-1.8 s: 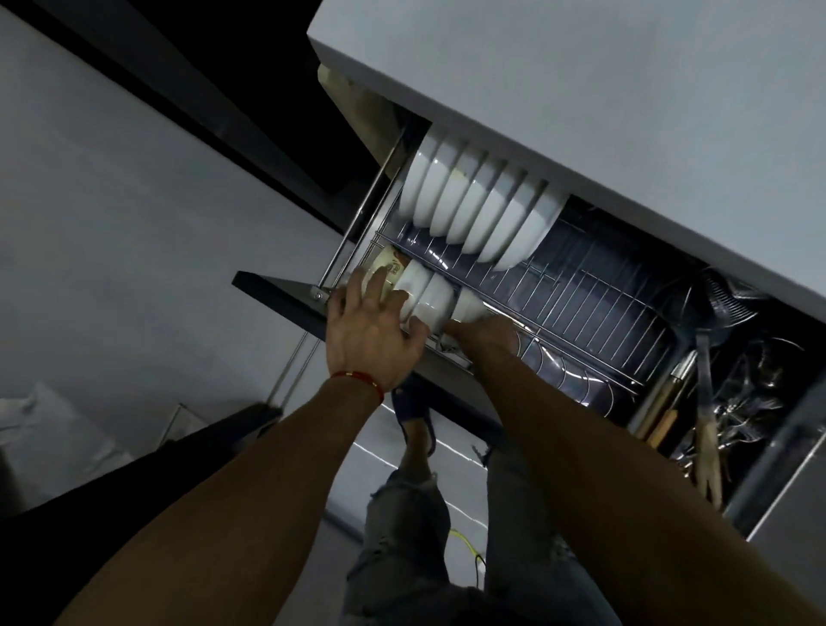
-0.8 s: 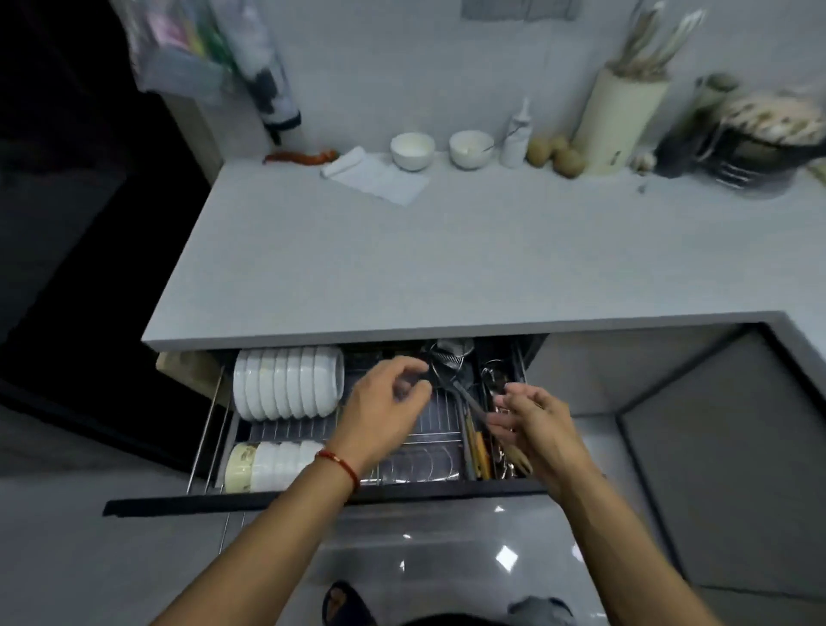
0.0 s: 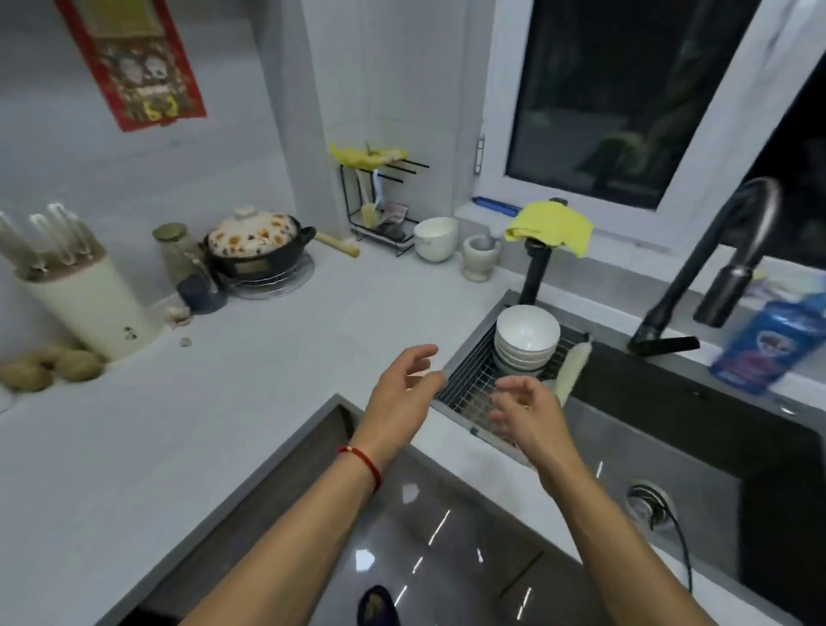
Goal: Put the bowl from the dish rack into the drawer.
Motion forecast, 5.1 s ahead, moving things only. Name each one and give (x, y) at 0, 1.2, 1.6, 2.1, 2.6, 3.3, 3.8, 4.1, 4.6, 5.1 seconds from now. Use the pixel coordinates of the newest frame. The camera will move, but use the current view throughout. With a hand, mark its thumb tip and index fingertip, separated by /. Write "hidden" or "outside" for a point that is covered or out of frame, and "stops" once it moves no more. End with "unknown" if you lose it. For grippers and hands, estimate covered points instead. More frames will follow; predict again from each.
white bowl: (527, 330) (534, 319) (486, 311) (265, 495) outside outside outside outside stops
left hand: (443, 369)/(444, 346) (486, 285)/(492, 272) (463, 294)/(460, 296) (172, 515)/(226, 493) outside outside outside outside outside (292, 553)/(304, 526)
right hand: (497, 396)/(496, 385) (560, 327)/(561, 309) (510, 321)/(511, 293) (294, 458)/(277, 486) outside outside outside outside outside (367, 535)/(356, 533)

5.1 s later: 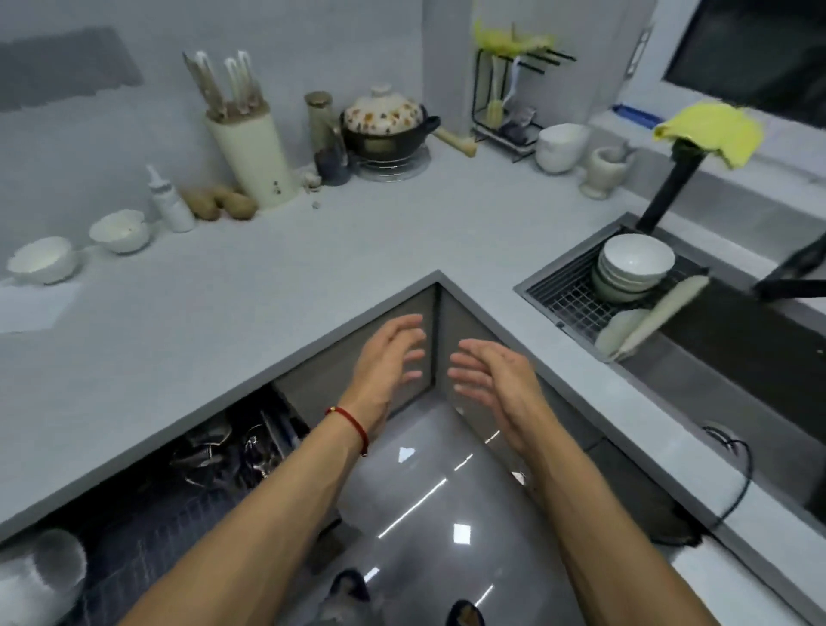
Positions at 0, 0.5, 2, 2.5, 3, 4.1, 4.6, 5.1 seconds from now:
white bowl: (636, 259) (636, 259) (436, 301) (215, 550) (127, 569) outside stops
left hand: (418, 332)/(426, 319) (559, 191)/(565, 190) (419, 271)/(422, 275) (91, 623)/(156, 576) outside outside outside outside/(50, 617)
right hand: (469, 347)/(458, 347) (637, 304)/(629, 312) (485, 256)/(466, 257) (238, 530)/(235, 536) (109, 568)/(144, 562) outside outside (178, 546)/(176, 543)

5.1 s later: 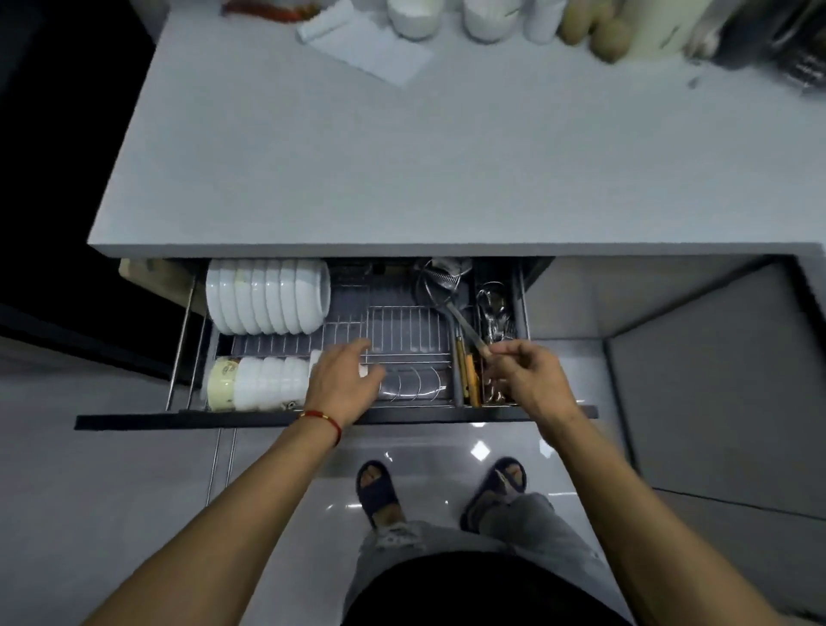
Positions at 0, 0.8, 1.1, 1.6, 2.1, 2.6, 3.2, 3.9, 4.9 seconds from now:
white bowl: outside outside outside outside outside outside (568, 389) (398, 361) (383, 378)
left hand: (378, 367)/(368, 343) outside outside outside outside outside (502, 364)/(533, 375) (313, 380)/(292, 361) (317, 381)/(305, 379)
right hand: (499, 360)/(492, 355) outside outside outside outside outside (630, 387)/(590, 391) (395, 362)/(414, 356) (371, 385)/(395, 383)

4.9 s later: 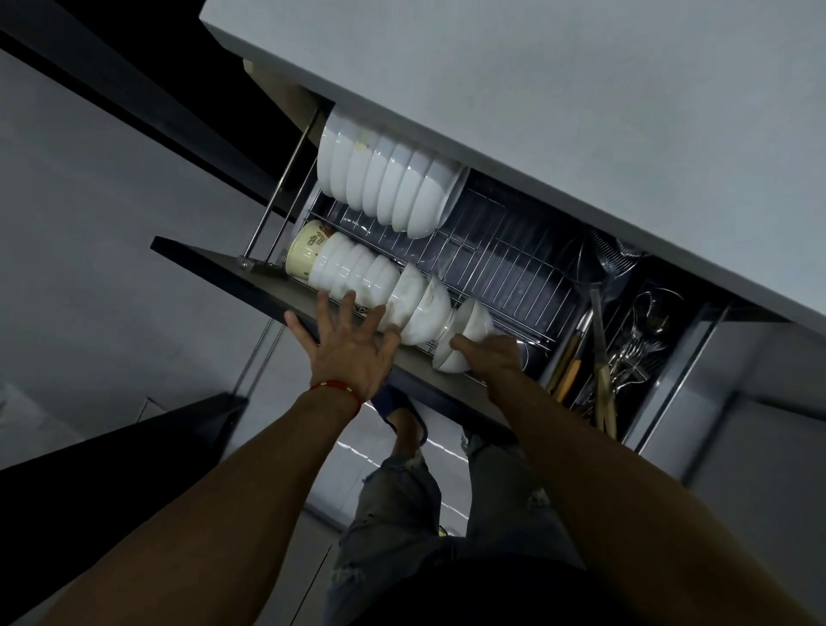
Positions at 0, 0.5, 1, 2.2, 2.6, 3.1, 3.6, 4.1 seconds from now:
left hand: (391, 326)/(381, 306) (392, 327)/(381, 307) (387, 331)/(381, 323) outside outside outside outside outside/(807, 525)
right hand: (448, 340)/(474, 345) (443, 334)/(479, 338) (505, 358)/(503, 361) outside outside outside outside outside

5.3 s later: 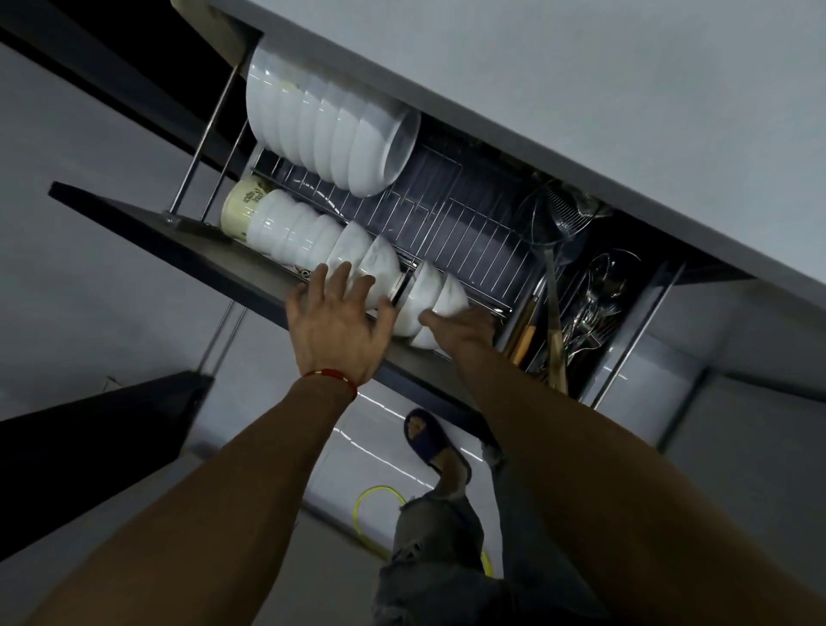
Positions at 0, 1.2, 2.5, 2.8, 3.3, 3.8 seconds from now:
green bowl with dark rim: outside outside outside outside outside (558, 366)
left hand: (381, 299)/(364, 282) outside outside outside outside/(798, 553) (409, 323)/(409, 291)
right hand: (416, 312)/(461, 311) outside outside outside outside (551, 372)/(569, 372)

